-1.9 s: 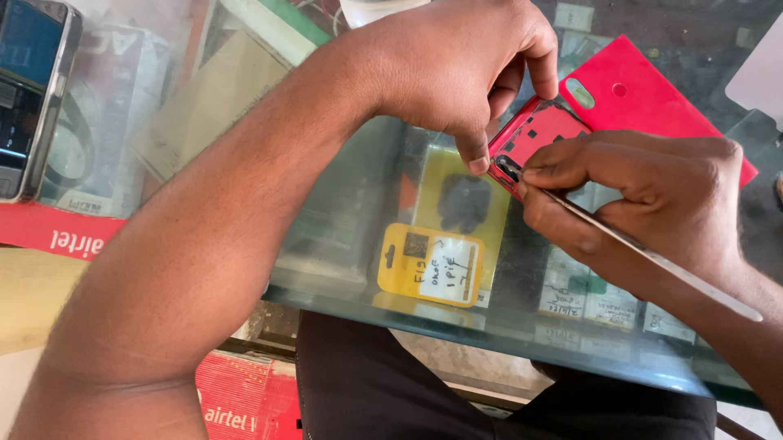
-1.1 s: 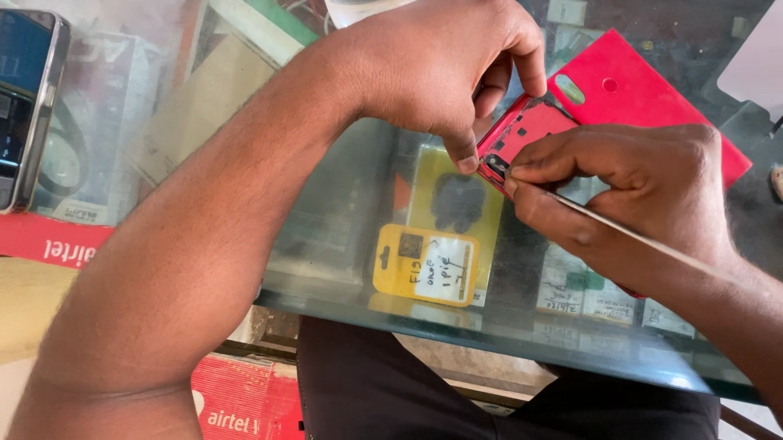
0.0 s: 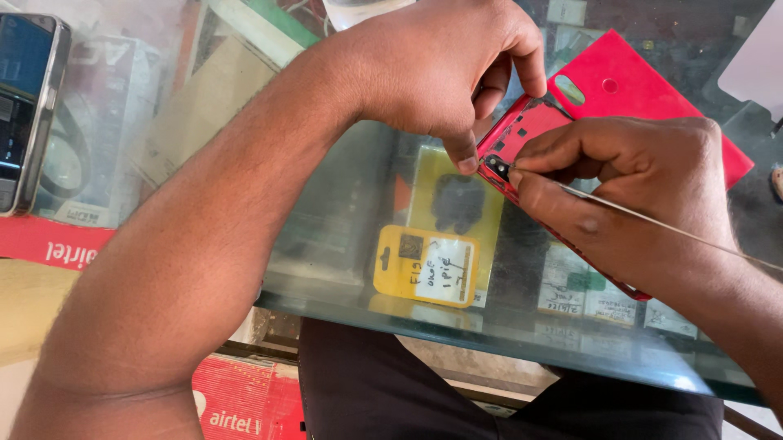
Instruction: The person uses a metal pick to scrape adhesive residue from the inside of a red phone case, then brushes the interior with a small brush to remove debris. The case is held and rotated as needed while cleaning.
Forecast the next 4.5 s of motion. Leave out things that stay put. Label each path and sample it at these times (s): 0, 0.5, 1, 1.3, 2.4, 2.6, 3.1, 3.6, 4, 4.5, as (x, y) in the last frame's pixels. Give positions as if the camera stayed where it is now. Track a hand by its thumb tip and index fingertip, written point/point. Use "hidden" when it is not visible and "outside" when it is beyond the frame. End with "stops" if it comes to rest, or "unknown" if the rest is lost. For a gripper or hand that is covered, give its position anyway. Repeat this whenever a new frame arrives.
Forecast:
metal pick (tweezer blade): (645, 218) (642, 221) (648, 214) (647, 225) (649, 216) (650, 215) (647, 215) (644, 222) (646, 221) (775, 77)
right hand: (531, 179)/(532, 165) (527, 183)/(527, 169) (536, 179)/(532, 165) (523, 187)/(524, 171) (535, 183)/(536, 165) (533, 180)/(533, 162) (527, 180)/(529, 162) (523, 189)/(524, 176) (526, 183)/(530, 167) (692, 87)/(686, 61)

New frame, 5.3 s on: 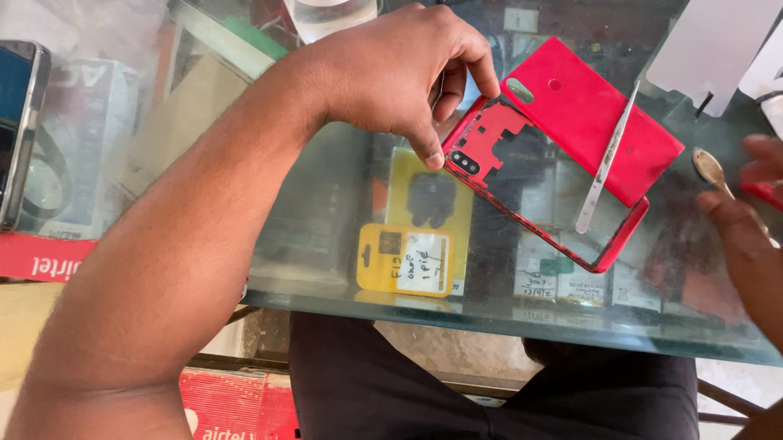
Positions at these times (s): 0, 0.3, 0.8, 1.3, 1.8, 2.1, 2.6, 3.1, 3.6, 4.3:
small toothbrush with blue bristles: (741, 213) (671, 195) (551, 165) (552, 154) (542, 167) (546, 153) (545, 145) (543, 153) (543, 160) (538, 168)
left hand: (427, 168)/(480, 101) (426, 167)/(480, 101) (430, 167)/(484, 97) (438, 172)/(490, 96) (436, 127)/(481, 95) (435, 169)/(491, 91) (436, 165)/(493, 89) (435, 132)/(484, 92) (430, 172)/(485, 99) (416, 169)/(477, 102)
right hand: (710, 173)/(732, 134) (729, 202)/(744, 157) (537, 162)/(509, 149) (520, 170)/(492, 148) (513, 171)/(492, 154) (516, 151)/(492, 134) (512, 151)/(493, 129) (519, 167)/(493, 143) (518, 153)/(488, 137) (520, 175)/(506, 151)

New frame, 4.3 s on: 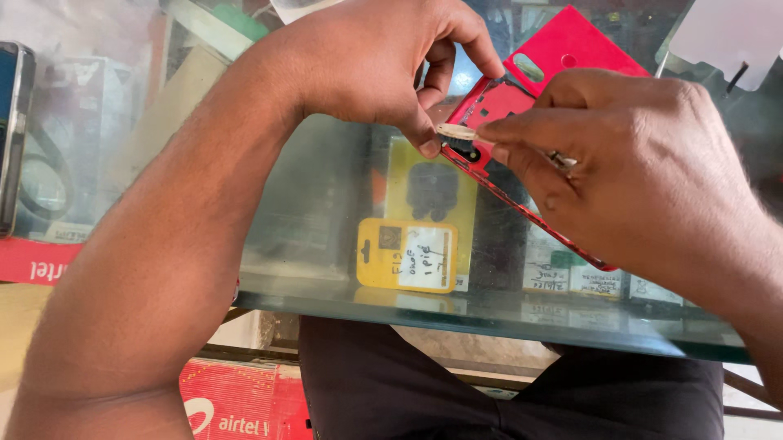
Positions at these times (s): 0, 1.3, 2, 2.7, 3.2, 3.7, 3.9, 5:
metal pick (tweezer blade): (662, 66) (662, 66) (662, 66) (662, 66) (662, 66) (662, 66) (662, 66) (646, 101)
small toothbrush with blue bristles: (547, 154) (531, 155) (532, 152) (547, 145) (557, 136) outside (764, 120) hidden
left hand: (418, 158)/(482, 83) (428, 159)/(488, 78) (427, 161)/(491, 80) (435, 164)/(494, 77) (430, 164)/(491, 80) (413, 162)/(484, 84) (418, 162)/(489, 84) (421, 163)/(485, 86)
right hand: (529, 161)/(513, 136) (508, 153)/(486, 133) (505, 150)/(483, 130) (526, 154)/(529, 137) (524, 134)/(518, 109) (688, 58)/(687, 12) (686, 106)/(669, 57) (653, 44)/(559, 100)

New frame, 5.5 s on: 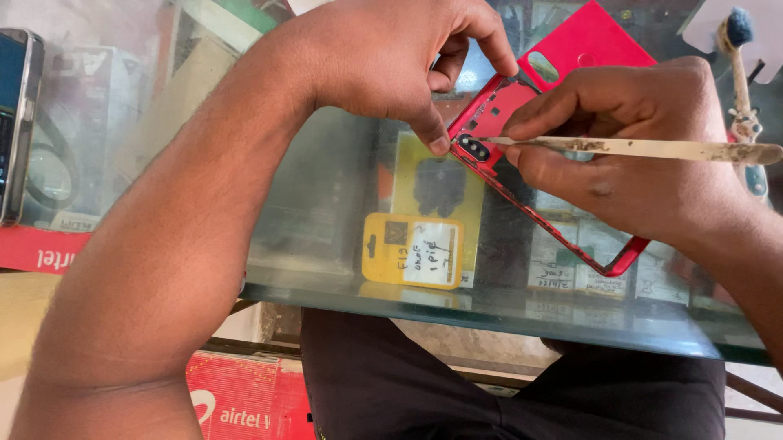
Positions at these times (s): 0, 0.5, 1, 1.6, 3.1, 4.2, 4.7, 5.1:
metal pick (tweezer blade): (630, 147) (626, 142) (629, 141) (623, 150) (626, 149) (626, 144) (618, 162) (633, 134)
right hand: (522, 151)/(531, 134) (522, 144)/(524, 128) (519, 140)/(521, 127) (521, 144)/(523, 134) (518, 150)/(520, 135) (514, 146)/(516, 134) (521, 147)/(519, 126) (529, 131)/(526, 114)

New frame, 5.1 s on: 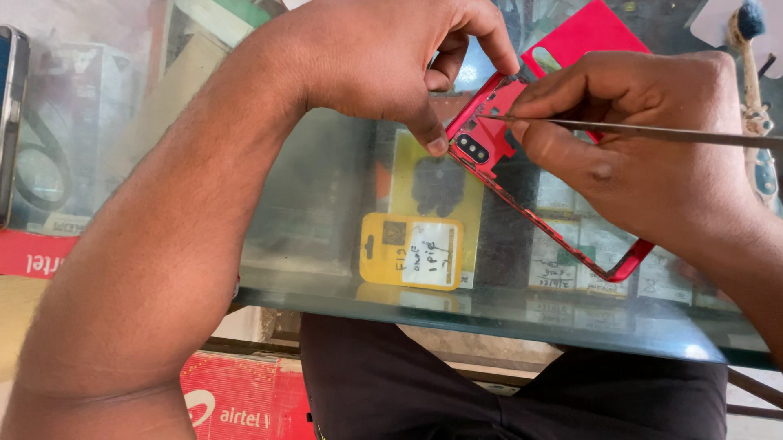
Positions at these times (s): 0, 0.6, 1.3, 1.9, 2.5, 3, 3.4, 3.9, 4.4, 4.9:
metal pick (tweezer blade): (636, 131) (637, 128) (579, 207) (585, 180) (619, 146) (631, 140) (643, 127) (668, 143) (652, 172) (633, 193)
right hand: (530, 128)/(526, 111) (538, 116)/(535, 109) (513, 166)/(529, 145) (521, 135)/(532, 121) (522, 114)/(534, 102) (536, 121)/(539, 109) (549, 107)/(551, 102) (568, 111)/(550, 80) (540, 137)/(509, 108) (536, 177)/(534, 157)

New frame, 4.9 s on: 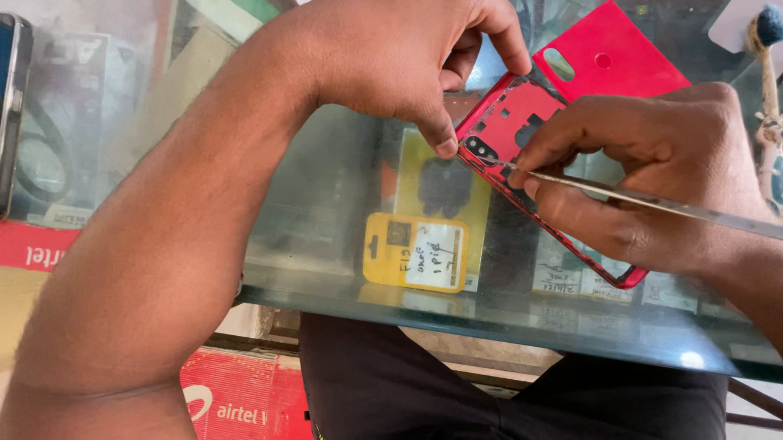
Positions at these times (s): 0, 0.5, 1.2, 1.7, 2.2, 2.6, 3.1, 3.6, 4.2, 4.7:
metal pick (tweezer blade): (642, 199) (640, 169) (641, 233) (643, 212) (642, 166) (641, 161) (641, 171) (644, 163) (645, 185) (638, 204)
left hand: (439, 163)/(509, 73) (444, 163)/(513, 72) (444, 160)/(513, 71) (449, 158)/(525, 69) (450, 159)/(524, 68) stops
right hand: (544, 181)/(543, 160) (546, 165)/(556, 153) (530, 203)/(556, 191) (533, 188)/(545, 175) (541, 176)/(539, 164) (543, 165)/(552, 162) (534, 175)/(543, 167) (547, 161)/(542, 154) (542, 183)/(535, 161) (539, 198)/(551, 175)

